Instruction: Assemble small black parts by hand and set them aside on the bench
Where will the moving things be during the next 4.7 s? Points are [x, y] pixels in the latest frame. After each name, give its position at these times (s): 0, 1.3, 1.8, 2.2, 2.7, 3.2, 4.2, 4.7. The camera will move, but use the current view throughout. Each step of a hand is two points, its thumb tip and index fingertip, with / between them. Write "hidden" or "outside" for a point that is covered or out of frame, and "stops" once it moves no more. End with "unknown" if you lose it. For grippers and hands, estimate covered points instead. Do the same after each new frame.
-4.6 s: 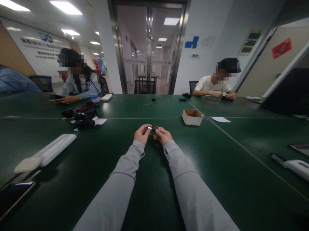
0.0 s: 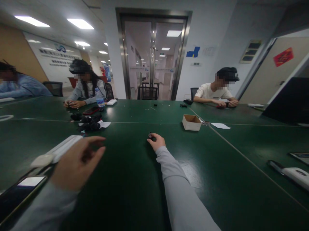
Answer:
right hand: [148, 139]/[149, 135] [151, 133]/[153, 133] stops

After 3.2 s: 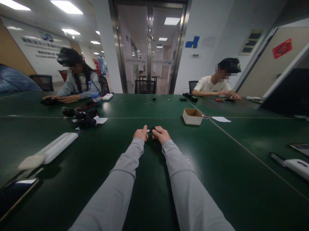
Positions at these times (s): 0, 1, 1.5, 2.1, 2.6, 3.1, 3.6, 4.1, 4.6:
left hand: [146, 125]/[147, 137] [151, 133]/[149, 128] [149, 128]/[148, 128] [147, 127]/[149, 128] [148, 129]/[149, 127] [148, 127]/[150, 128] [148, 127]/[149, 126] [150, 129]/[149, 127] [152, 129]/[150, 126]

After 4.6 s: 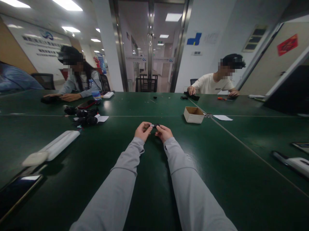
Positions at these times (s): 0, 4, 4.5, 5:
small black plastic part: [156, 127] hidden hidden outside
small black plastic part: hidden [79, 168] [141, 142] [149, 133]
left hand: [153, 127]/[151, 124] [76, 170]/[81, 164] [141, 141]/[142, 139] [150, 131]/[150, 129]

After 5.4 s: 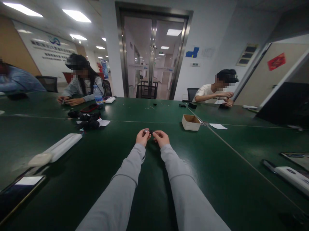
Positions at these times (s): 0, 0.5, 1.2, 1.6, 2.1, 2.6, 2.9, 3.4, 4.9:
left hand: [150, 131]/[148, 129] [153, 134]/[153, 131] [153, 132]/[151, 132] [154, 132]/[151, 134] stops

